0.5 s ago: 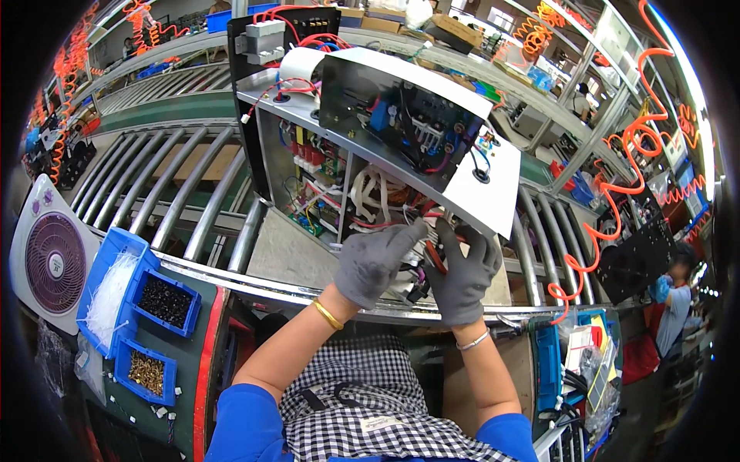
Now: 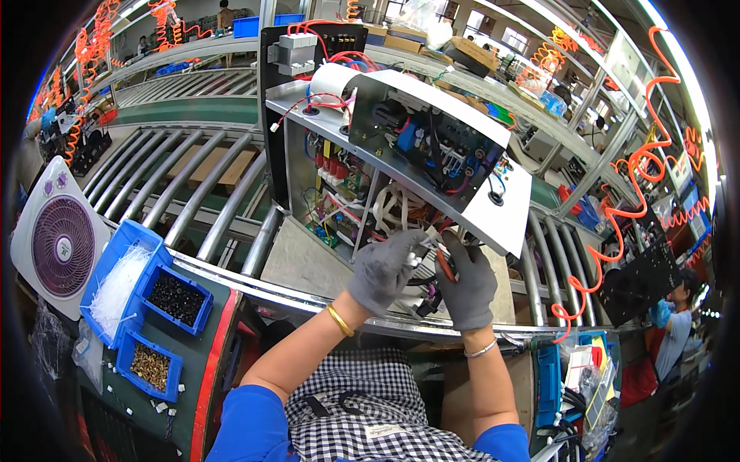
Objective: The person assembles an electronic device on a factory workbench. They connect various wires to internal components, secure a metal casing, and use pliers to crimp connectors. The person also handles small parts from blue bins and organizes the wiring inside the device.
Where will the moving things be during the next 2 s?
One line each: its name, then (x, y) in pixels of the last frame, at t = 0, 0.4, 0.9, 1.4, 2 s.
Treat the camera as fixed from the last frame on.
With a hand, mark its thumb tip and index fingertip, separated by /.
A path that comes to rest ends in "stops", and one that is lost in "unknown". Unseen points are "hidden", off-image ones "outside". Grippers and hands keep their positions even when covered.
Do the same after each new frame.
red-handled pliers: (444, 261) (387, 250) hidden hidden hidden
gray wire bundle with white connectors: (416, 255) (300, 236) (324, 226) (333, 208) (290, 208)
left hand: (409, 255)/(418, 234) (305, 221)/(323, 225) (333, 219)/(338, 214) (343, 204)/(349, 202) (306, 199)/(313, 202)
right hand: (440, 264)/(446, 233) (406, 260)/(387, 230) (380, 200)/(374, 181) (368, 199)/(372, 184) (352, 229)/(352, 216)

